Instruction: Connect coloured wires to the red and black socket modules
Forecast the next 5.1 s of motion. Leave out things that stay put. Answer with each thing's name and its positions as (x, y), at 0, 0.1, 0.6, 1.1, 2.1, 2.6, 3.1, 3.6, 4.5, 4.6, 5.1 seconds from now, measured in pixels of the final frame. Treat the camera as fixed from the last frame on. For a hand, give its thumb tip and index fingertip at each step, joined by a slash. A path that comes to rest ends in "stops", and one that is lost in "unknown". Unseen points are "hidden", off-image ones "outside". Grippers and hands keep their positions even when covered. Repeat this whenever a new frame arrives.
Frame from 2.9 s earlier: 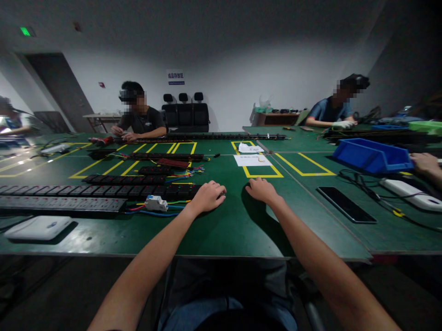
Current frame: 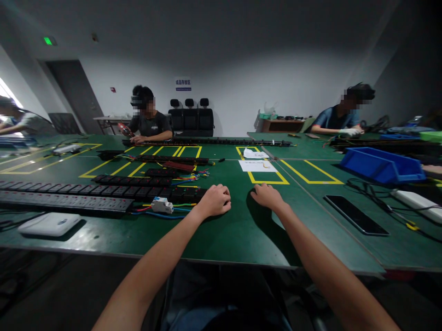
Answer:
left hand: (230, 203)/(227, 205) (230, 203)/(228, 205) (229, 199)/(230, 198) (230, 199)/(233, 196) (228, 194)/(227, 192) (229, 196)/(230, 193) (231, 201)/(229, 195) (230, 201)/(228, 199) (230, 199)/(226, 190) (230, 200)/(227, 190) (229, 194)/(222, 192)

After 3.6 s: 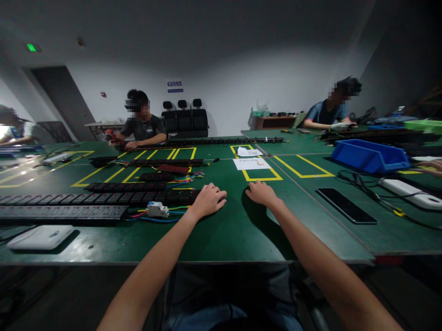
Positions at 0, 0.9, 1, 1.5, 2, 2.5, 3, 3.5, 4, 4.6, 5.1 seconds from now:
left hand: (225, 201)/(224, 199) (225, 199)/(221, 190) (226, 199)/(222, 190) (224, 194)/(218, 193) (217, 192)/(215, 193) (217, 192)/(215, 193) (218, 193)/(216, 191) (218, 188)/(213, 188) (217, 188)/(214, 194) (220, 191)/(215, 197) (222, 192)/(219, 192)

